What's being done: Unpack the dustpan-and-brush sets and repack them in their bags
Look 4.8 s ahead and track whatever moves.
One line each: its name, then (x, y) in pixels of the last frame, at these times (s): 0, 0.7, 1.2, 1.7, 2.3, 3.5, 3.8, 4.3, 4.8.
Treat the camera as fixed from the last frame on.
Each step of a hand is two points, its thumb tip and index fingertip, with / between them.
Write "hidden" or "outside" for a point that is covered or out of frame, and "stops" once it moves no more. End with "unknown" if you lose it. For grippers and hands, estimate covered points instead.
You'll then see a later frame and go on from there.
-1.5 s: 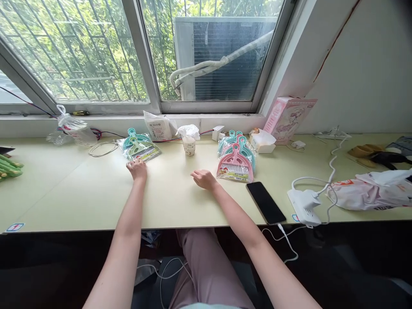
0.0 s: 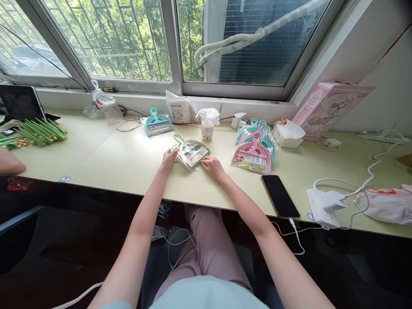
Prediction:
green dustpan: (191, 152) (194, 147) (193, 155) (205, 145) (189, 149) (175, 144) (182, 165) stops
green brush with grey bristles: (192, 152) (195, 148) (195, 155) (207, 146) (191, 151) (214, 155) (211, 165) stops
clear plastic bag: (191, 154) (193, 148) (190, 151) (139, 149) stops
colourful printed label card: (196, 156) (200, 154) (200, 160) (211, 154) (207, 162) hidden hidden (215, 164) (215, 164)
left hand: (179, 150)/(177, 146) (186, 158)/(188, 150) (169, 145)/(175, 145) (148, 147)/(134, 147) (178, 147)/(180, 146) (161, 145)/(166, 147) (178, 154)/(175, 158) (172, 150)/(171, 153) (176, 156)/(173, 156)
right hand: (201, 163)/(199, 164) (205, 154)/(207, 151) (204, 158)/(207, 154) (213, 152)/(216, 150) (210, 157)/(209, 154) (216, 144)/(214, 148) (211, 152)/(214, 157) (214, 155)/(217, 155) (221, 157)/(220, 158)

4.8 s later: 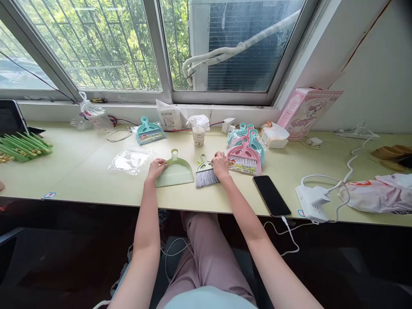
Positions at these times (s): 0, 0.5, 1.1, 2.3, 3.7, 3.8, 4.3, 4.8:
green dustpan: (174, 172) (163, 155) (190, 171) (178, 156) (191, 156) stops
green brush with grey bristles: (205, 173) (199, 175) (190, 170) (179, 157) (192, 157) stops
colourful printed label card: (206, 168) hidden hidden (204, 175) (201, 164) (201, 163) (201, 164) (199, 161)
left hand: (168, 163)/(166, 163) (151, 153)/(152, 150) (186, 164)/(189, 158) (172, 156)/(171, 151) (189, 160)/(183, 155) (189, 161)/(185, 155) (192, 164)/(190, 157) (193, 167)/(187, 154)
right hand: (213, 162)/(212, 163) (201, 161)/(199, 160) (197, 160)/(199, 156) (200, 170)/(199, 163) unknown

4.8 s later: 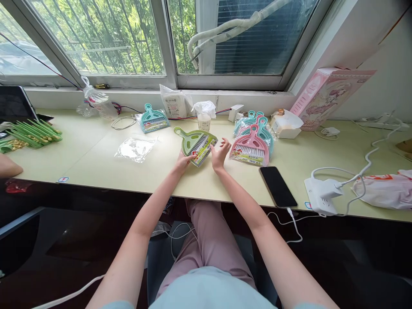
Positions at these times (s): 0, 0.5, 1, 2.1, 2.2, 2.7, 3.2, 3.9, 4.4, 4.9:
green dustpan: (197, 145) (199, 146) (199, 147) (193, 151) (193, 151) (196, 143) (206, 137) (204, 142) (202, 142) (205, 137)
green brush with grey bristles: (198, 145) (200, 146) (200, 147) (194, 151) (194, 150) (196, 143) (207, 137) (205, 142) (202, 142) (206, 137)
clear plastic bag: (135, 149) (135, 149) (147, 146) (177, 144) (183, 144) (194, 138) (206, 136) (205, 143) (202, 143) (206, 139)
colourful printed label card: (203, 150) (205, 151) (205, 150) (200, 153) (199, 153) (201, 148) (210, 145) (208, 151) (205, 149) (209, 142)
left hand: (198, 156)/(191, 143) (187, 148)/(182, 140) (162, 147)/(165, 149) (176, 146)/(176, 146) (181, 148)/(182, 148) (178, 139)/(171, 135) (201, 150)/(205, 148) (202, 154)/(198, 144) (201, 155)/(196, 144) (205, 159)/(208, 151)
right hand: (213, 145)/(221, 138) (203, 151)/(206, 150) (205, 151)/(206, 149) (199, 153)/(200, 151) (198, 153)/(200, 151) (200, 149)/(204, 148) (208, 145)/(211, 144) (218, 143)/(218, 144) (213, 142)/(214, 142) (209, 145)/(212, 144)

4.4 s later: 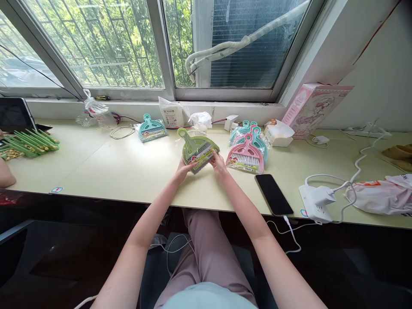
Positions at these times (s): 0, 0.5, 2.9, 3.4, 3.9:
green dustpan: (198, 151) (202, 146) (188, 159) (193, 156) (191, 156)
green brush with grey bristles: (199, 151) (203, 146) (188, 158) stops
clear plastic bag: (198, 153) (202, 149) (188, 161) (192, 158) (191, 158)
colourful printed label card: (202, 158) (205, 151) (190, 163) stops
left hand: (198, 163)/(193, 153) (202, 167)/(205, 160) (182, 172)/(181, 161) (189, 177)/(171, 154) (182, 166)/(180, 162)
right hand: (210, 151)/(210, 152) (205, 154)/(208, 153) (202, 160)/(204, 154) (204, 161)/(205, 159) (206, 166)/(205, 159)

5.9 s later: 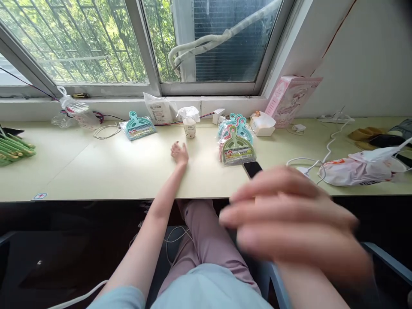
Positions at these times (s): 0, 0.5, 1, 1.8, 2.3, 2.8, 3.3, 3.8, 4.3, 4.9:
teal dustpan: (138, 127) (138, 127) (134, 124) (135, 128) (168, 151) (171, 148) (167, 142) (178, 145) (169, 151) (170, 158)
teal brush with blue bristles: (139, 128) (139, 128) (135, 125) (135, 128) (166, 150) (169, 147) (166, 141) (177, 143) (168, 149) (171, 155)
clear plastic bag: (139, 129) (139, 129) (133, 125) (133, 128) (163, 151) (167, 147) (164, 141) (175, 142) (167, 145) (165, 152)
colourful printed label card: (140, 131) (140, 131) (137, 128) (141, 133) (166, 157) (171, 155) (171, 149) (181, 152) (173, 157) (176, 162)
left hand: (178, 145)/(175, 143) (141, 150)/(141, 148) (134, 137)/(128, 137) (137, 143)/(131, 140) (158, 160)/(161, 153) (165, 149)/(167, 148) (157, 144)/(160, 143) (166, 145)/(172, 147) (151, 144)/(157, 143) (150, 143)/(145, 141)

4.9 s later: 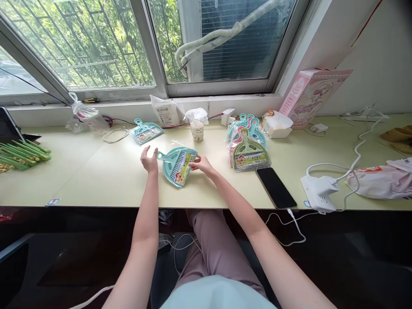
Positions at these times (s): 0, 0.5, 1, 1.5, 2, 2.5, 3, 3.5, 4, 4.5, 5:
teal dustpan: (178, 166) (178, 166) (187, 149) (168, 146) (192, 151) (158, 143) (173, 164) (173, 164) (156, 148) (188, 163) (189, 162)
teal brush with blue bristles: (178, 165) (179, 166) (188, 149) (169, 147) (194, 150) (194, 156) (203, 166) (205, 164) (202, 166) (189, 161) (189, 161)
clear plastic bag: (172, 164) (161, 168) (123, 164) stops
colourful printed label card: (184, 168) (185, 169) (191, 155) (196, 158) (192, 163) (192, 163) (192, 163) (192, 163) (192, 163) hidden hidden
left hand: (157, 148)/(152, 146) (153, 149)/(154, 150) (160, 146)/(164, 144) (154, 149)/(154, 144) (185, 164)/(186, 156) (145, 152)/(151, 149) (162, 159)/(162, 159) (162, 155)/(160, 153) (142, 149)/(141, 145) (180, 157)/(183, 148) (181, 155)/(183, 150)
right hand: (186, 164)/(188, 158) (187, 165)/(188, 160) (197, 154)/(199, 151) (203, 157)/(205, 151) (190, 155)/(192, 151) (196, 149)/(196, 151) (204, 157)/(207, 159) (213, 153)/(210, 153) (208, 152)/(206, 152) (198, 150)/(197, 151) (194, 152)/(194, 151)

